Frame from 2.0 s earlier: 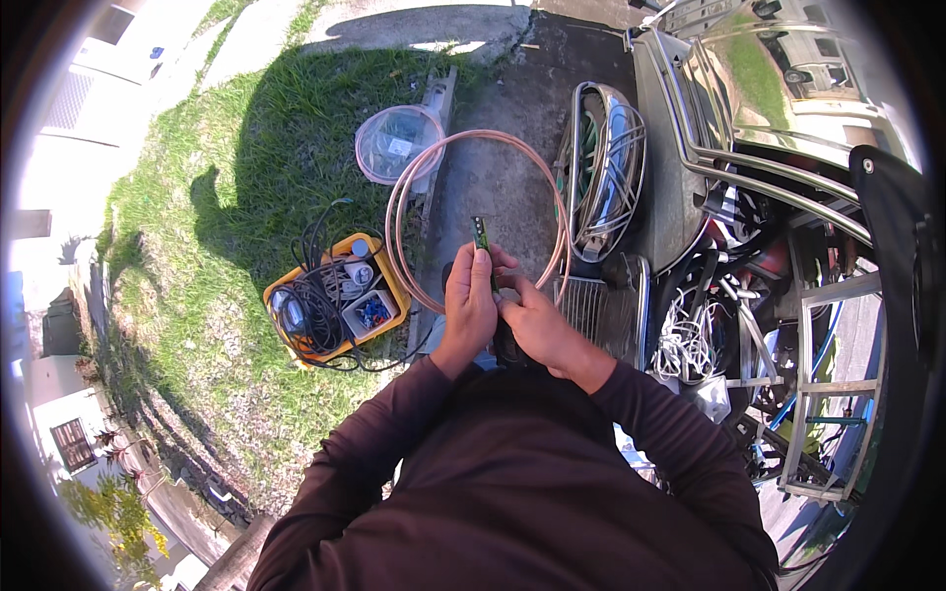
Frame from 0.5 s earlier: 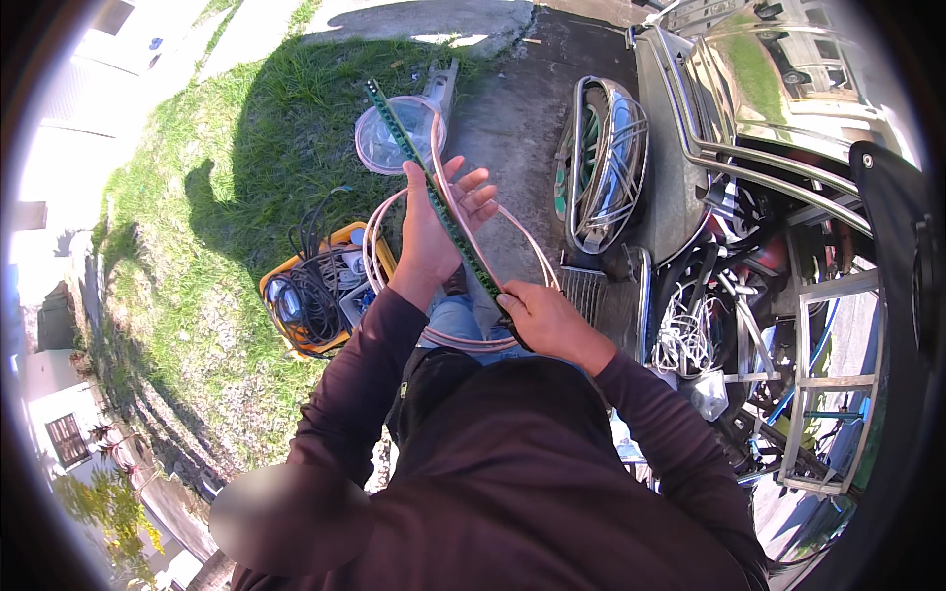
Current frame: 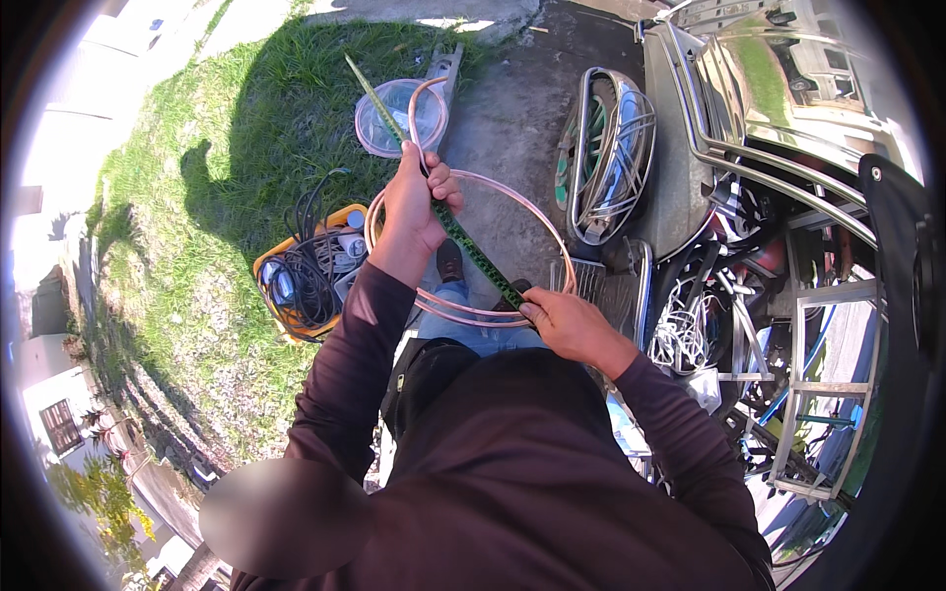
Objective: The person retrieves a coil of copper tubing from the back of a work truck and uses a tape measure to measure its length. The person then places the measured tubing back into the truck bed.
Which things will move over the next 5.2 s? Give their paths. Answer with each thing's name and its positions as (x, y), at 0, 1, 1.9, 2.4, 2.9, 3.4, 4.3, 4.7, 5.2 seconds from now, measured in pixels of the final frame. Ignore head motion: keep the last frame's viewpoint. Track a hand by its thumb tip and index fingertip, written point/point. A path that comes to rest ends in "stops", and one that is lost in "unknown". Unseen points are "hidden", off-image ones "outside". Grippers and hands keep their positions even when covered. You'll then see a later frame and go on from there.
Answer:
coil of bare copper tubing: (467, 236) (487, 232) (456, 216) (478, 212) (493, 203) (490, 232) (486, 210) (445, 204) (443, 218)
black tape measure with green blade: (520, 303) (544, 318) (617, 255) (564, 290) (561, 309) (605, 317) (563, 287) (547, 266) (531, 267)
left hand: (409, 146)/(438, 163) (473, 174)/(459, 167) (396, 227)/(414, 247) (394, 193)/(385, 179) (407, 168)/(408, 163) (370, 189)/(389, 199) (500, 184)/(536, 168) (470, 179)/(482, 148) (462, 169)/(438, 140)
right hand: (525, 303)/(524, 304) (526, 276)/(522, 290) (594, 198)/(588, 222) (544, 232)/(541, 256) (545, 261)/(548, 275) (591, 268)/(585, 290) (534, 241)/(536, 253) (523, 223)/(529, 228) (504, 224)/(509, 234)

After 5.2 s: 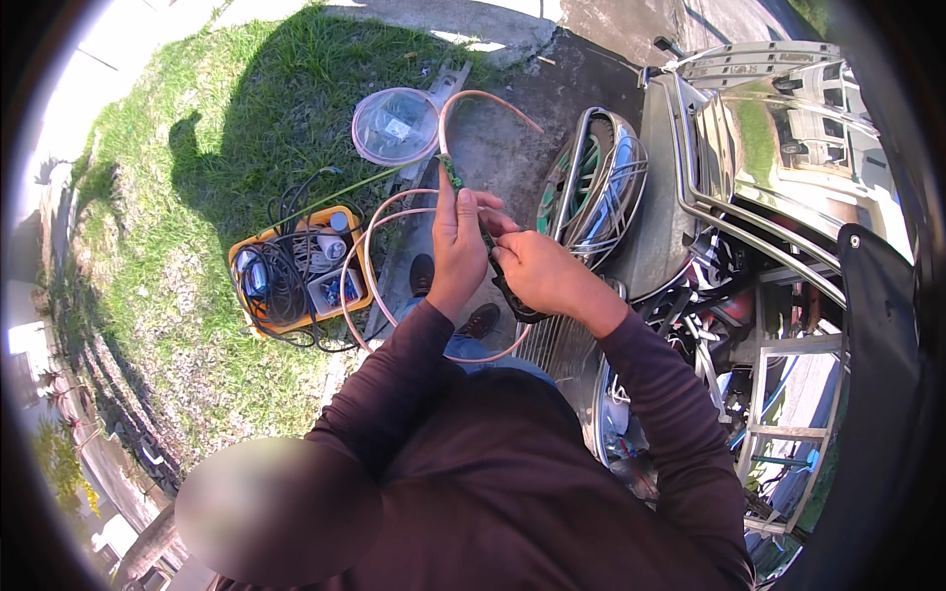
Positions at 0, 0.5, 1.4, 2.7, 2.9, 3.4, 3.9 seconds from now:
coil of bare copper tubing: (440, 236) (457, 225) (434, 236) (470, 237) (464, 237) (482, 228) (477, 192)
black tape measure with green blade: (519, 295) (529, 285) (509, 307) (505, 311) (508, 311) (526, 309) (525, 282)
left hand: (468, 192)/(447, 159) (445, 165)/(471, 159) (435, 133)/(463, 138) (496, 191)/(515, 199) (478, 191)/(495, 204) (489, 136)/(501, 146) (502, 164)/(512, 181)
right hand: (499, 252)/(501, 261) (517, 284)/(522, 271) (506, 292)/(501, 288) (503, 265)/(489, 272) (496, 276)/(485, 284) (525, 284)/(523, 284) (520, 274)/(518, 273)

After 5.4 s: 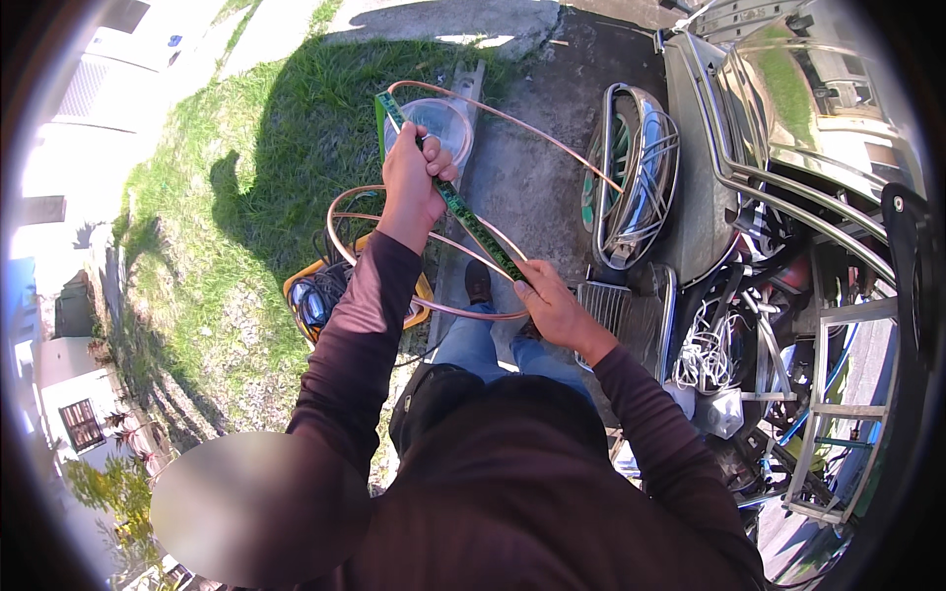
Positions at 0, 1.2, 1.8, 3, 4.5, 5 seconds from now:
coil of bare copper tubing: (451, 219) (424, 239) (447, 253) (478, 240) (499, 227) (491, 238)
black tape measure with green blade: (529, 293) (495, 326) (506, 323) (510, 317) (504, 324) (512, 348)
left hand: (411, 123)/(423, 132) (448, 228)/(469, 218) (407, 150)/(424, 156) (427, 161)/(442, 173) (483, 195)/(497, 208) (446, 141)/(457, 148)
right hand: (521, 285)/(514, 256) (475, 277)/(470, 292) (495, 297)/(492, 297) (504, 299)/(503, 309) (499, 280)/(485, 293) (500, 306)/(491, 323)

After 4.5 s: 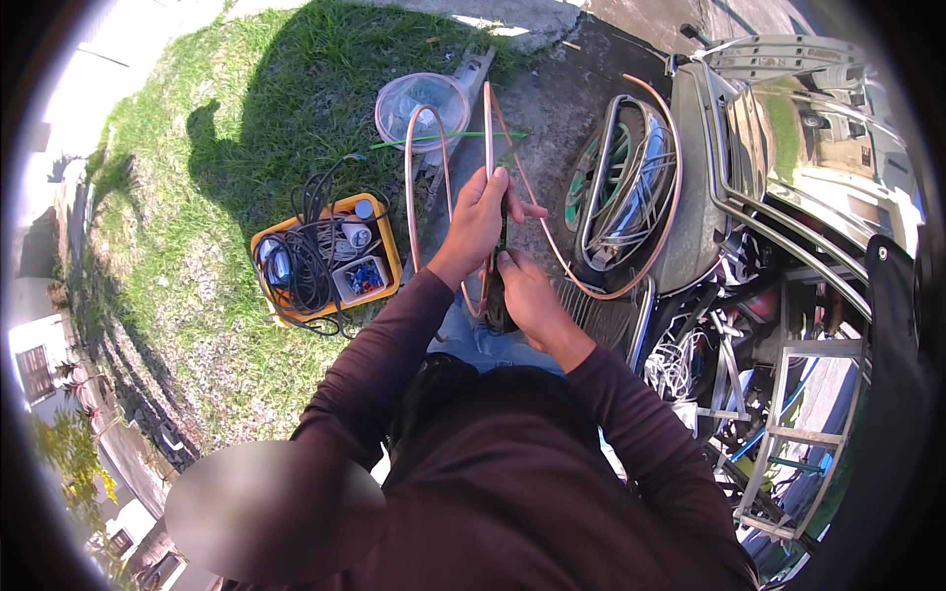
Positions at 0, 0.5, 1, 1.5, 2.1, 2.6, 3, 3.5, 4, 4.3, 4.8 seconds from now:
coil of bare copper tubing: (510, 204) (494, 215) (513, 218) (489, 212) (508, 227) (489, 223) (502, 221) (483, 216) (494, 216) (492, 216) (482, 215)
black tape measure with green blade: (500, 303) (499, 330) (517, 302) (507, 352) (509, 339) (517, 345) (523, 324) (539, 330) (528, 318) (527, 304) (526, 319)
left hand: (502, 168)/(513, 184) (467, 109)/(474, 120) (490, 204)/(506, 205) (446, 110)/(450, 112) (491, 207)/(515, 217) (447, 133)/(465, 140) (466, 160)/(508, 175) (440, 128)/(453, 133) (422, 125)/(467, 132) (464, 162)/(492, 177) (381, 126)/(399, 131)
right hand: (499, 258)/(481, 269) (491, 285)/(480, 301) (504, 247)/(490, 263) (504, 315)/(491, 318) (496, 291)/(485, 299) (513, 316)/(500, 311) (509, 280)/(499, 297) (532, 312)/(533, 287) (516, 287)/(509, 291) (520, 275)/(517, 265) (518, 305)/(508, 291)

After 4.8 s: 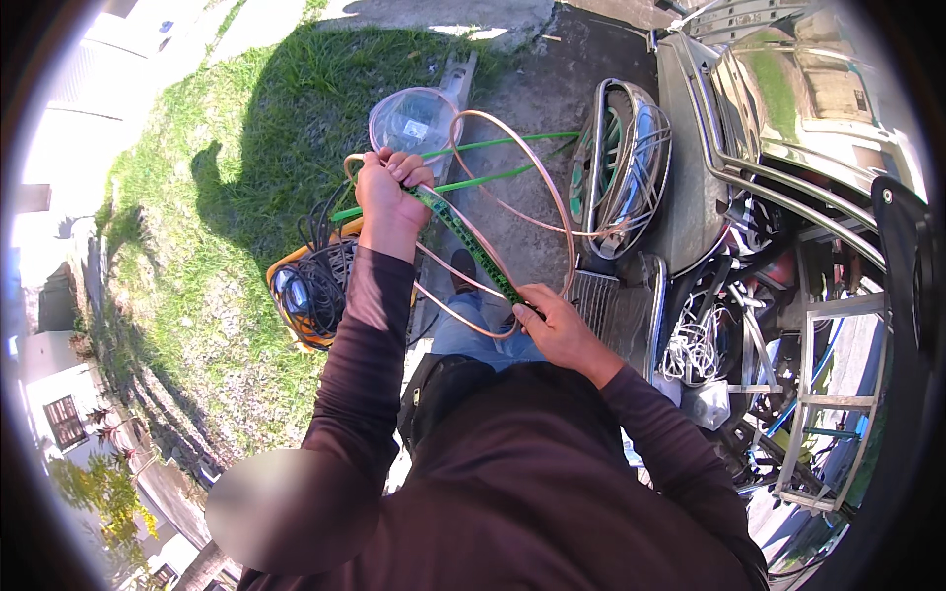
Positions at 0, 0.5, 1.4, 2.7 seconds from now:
coil of bare copper tubing: (473, 222) (489, 227) (497, 224) (534, 210)
black tape measure with green blade: (531, 318) (518, 303) (533, 344) (549, 247)
left hand: (366, 150)/(382, 152) (451, 191)/(485, 198) (392, 147)/(413, 157) (518, 226)/(536, 240)
right hand: (521, 304)/(511, 292) (510, 278)/(498, 287) (528, 298)/(500, 309) (541, 228)/(537, 241)

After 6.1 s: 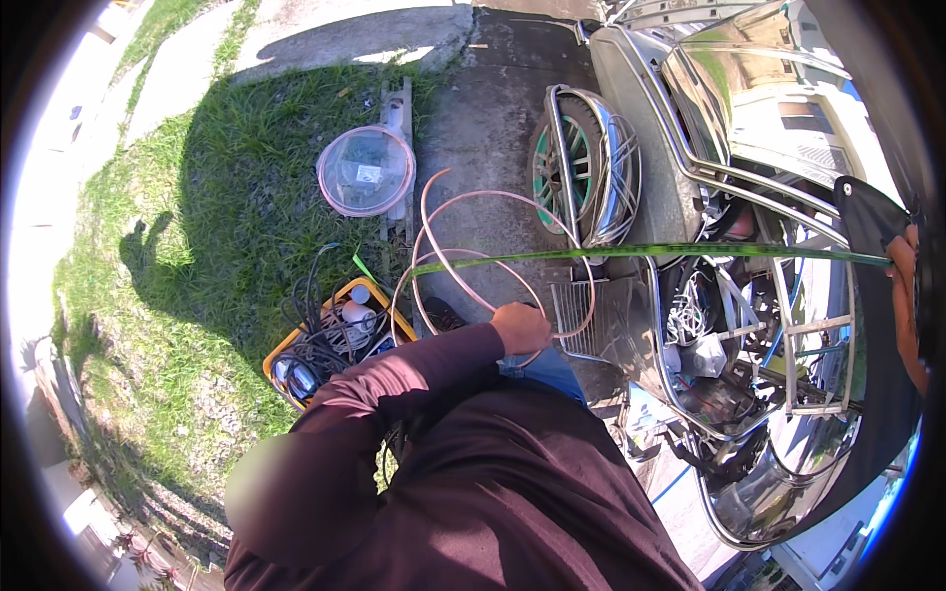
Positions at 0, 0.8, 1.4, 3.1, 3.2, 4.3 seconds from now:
coil of bare copper tubing: (495, 269) (488, 274) (489, 273) (497, 303) stops
black tape measure with green blade: (899, 266) (875, 251) (867, 264) (725, 282) (717, 286) (618, 345)
left hand: (549, 338)/(528, 339) (541, 344)/(522, 345) (532, 347)/(518, 347) (549, 360)/(529, 365) (548, 360)/(528, 365) (543, 365)/(522, 370)
right hand: (903, 255)/(899, 245) (871, 233)/(869, 233) (864, 248)/(863, 248) (730, 277)/(726, 247) (718, 286)/(718, 258) (611, 323)/(612, 313)

